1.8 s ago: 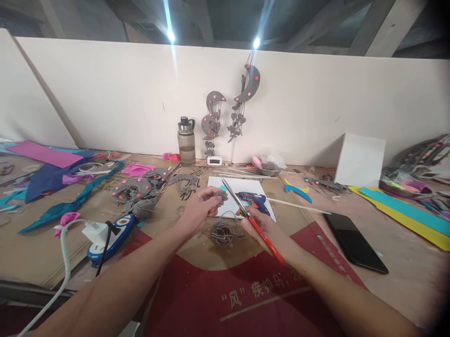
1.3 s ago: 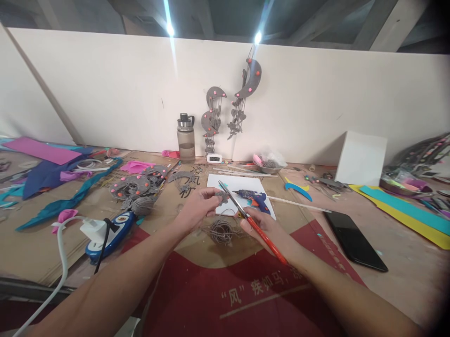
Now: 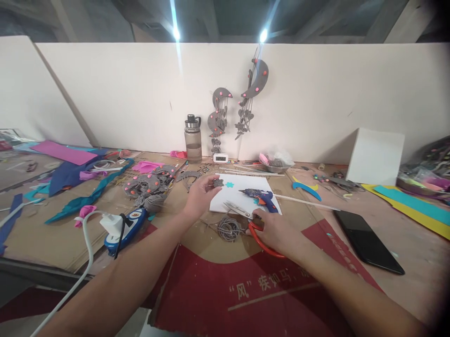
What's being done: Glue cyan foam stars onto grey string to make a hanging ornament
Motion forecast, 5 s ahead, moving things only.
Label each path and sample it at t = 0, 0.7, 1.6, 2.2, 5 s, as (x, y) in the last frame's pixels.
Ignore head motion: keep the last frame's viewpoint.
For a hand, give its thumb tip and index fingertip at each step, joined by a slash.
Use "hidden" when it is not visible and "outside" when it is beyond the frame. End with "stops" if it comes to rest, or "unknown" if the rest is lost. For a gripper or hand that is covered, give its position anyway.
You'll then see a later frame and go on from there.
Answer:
grey foam star: (218, 183) (223, 186) (219, 183) (187, 177) (205, 196)
left hand: (222, 188)/(220, 178) (226, 193)/(223, 176) (222, 188)/(217, 170) (194, 182)/(193, 175) unknown

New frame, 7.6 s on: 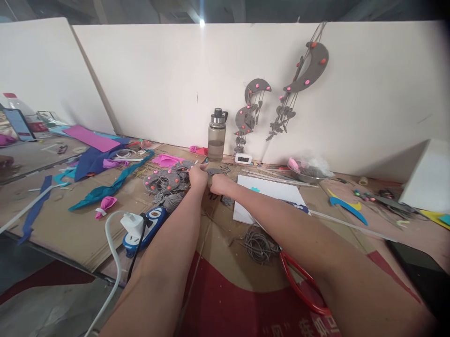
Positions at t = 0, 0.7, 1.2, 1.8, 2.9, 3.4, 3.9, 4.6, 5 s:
blue hot glue gun: (298, 207) (298, 207) (298, 207) (298, 207) (298, 214) (295, 207) (303, 208) (268, 165) (263, 179)
left hand: (205, 174)/(206, 167) (205, 177)/(208, 171) (206, 176)/(209, 172) (206, 173)/(209, 171) (213, 176)/(214, 175) (212, 183)/(213, 181) (243, 201)/(243, 199) (239, 191)/(240, 189) (215, 181)/(216, 180)

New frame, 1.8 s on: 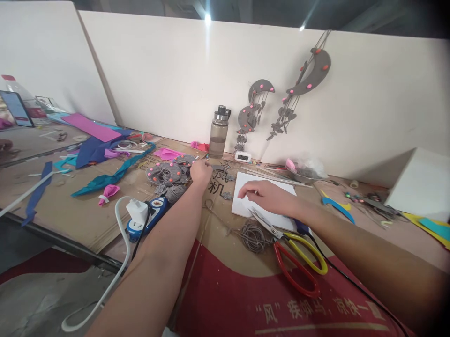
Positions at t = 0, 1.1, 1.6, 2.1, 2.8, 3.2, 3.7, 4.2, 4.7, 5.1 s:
blue hot glue gun: (301, 226) (293, 210) (291, 203) (298, 204) (269, 162) (263, 175) (267, 180) (260, 182) stops
grey foam star: (227, 196) (227, 196) (227, 196) (227, 196) (227, 196) (227, 196) (227, 196) (227, 196) (227, 194) (224, 180)
left hand: (207, 169)/(210, 167) (214, 172)/(215, 170) (213, 178)/(213, 177) (242, 196)/(241, 195) (238, 187)/(239, 185) (216, 176)/(217, 176) (217, 180)/(220, 182) (217, 173)/(217, 175) stops
right hand: (251, 196)/(240, 201) (294, 221)/(298, 219) (296, 210)/(300, 212) (303, 214)/(304, 212) (265, 174)/(263, 172) (259, 185)/(261, 178) (262, 187)/(264, 183) (246, 191)/(245, 186) (228, 199)/(231, 196) (225, 186)/(227, 185)

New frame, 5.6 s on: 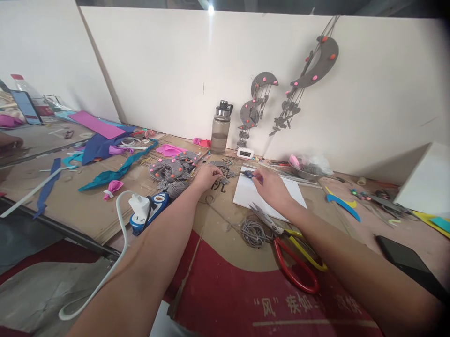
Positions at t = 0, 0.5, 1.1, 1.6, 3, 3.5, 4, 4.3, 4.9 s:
blue hot glue gun: (250, 174) (262, 178) (266, 170) (272, 170) (255, 175) stops
right hand: (254, 178)/(254, 176) (263, 189)/(267, 188) (259, 184)/(259, 174) (257, 185)/(258, 177) (247, 188)/(250, 182) stops

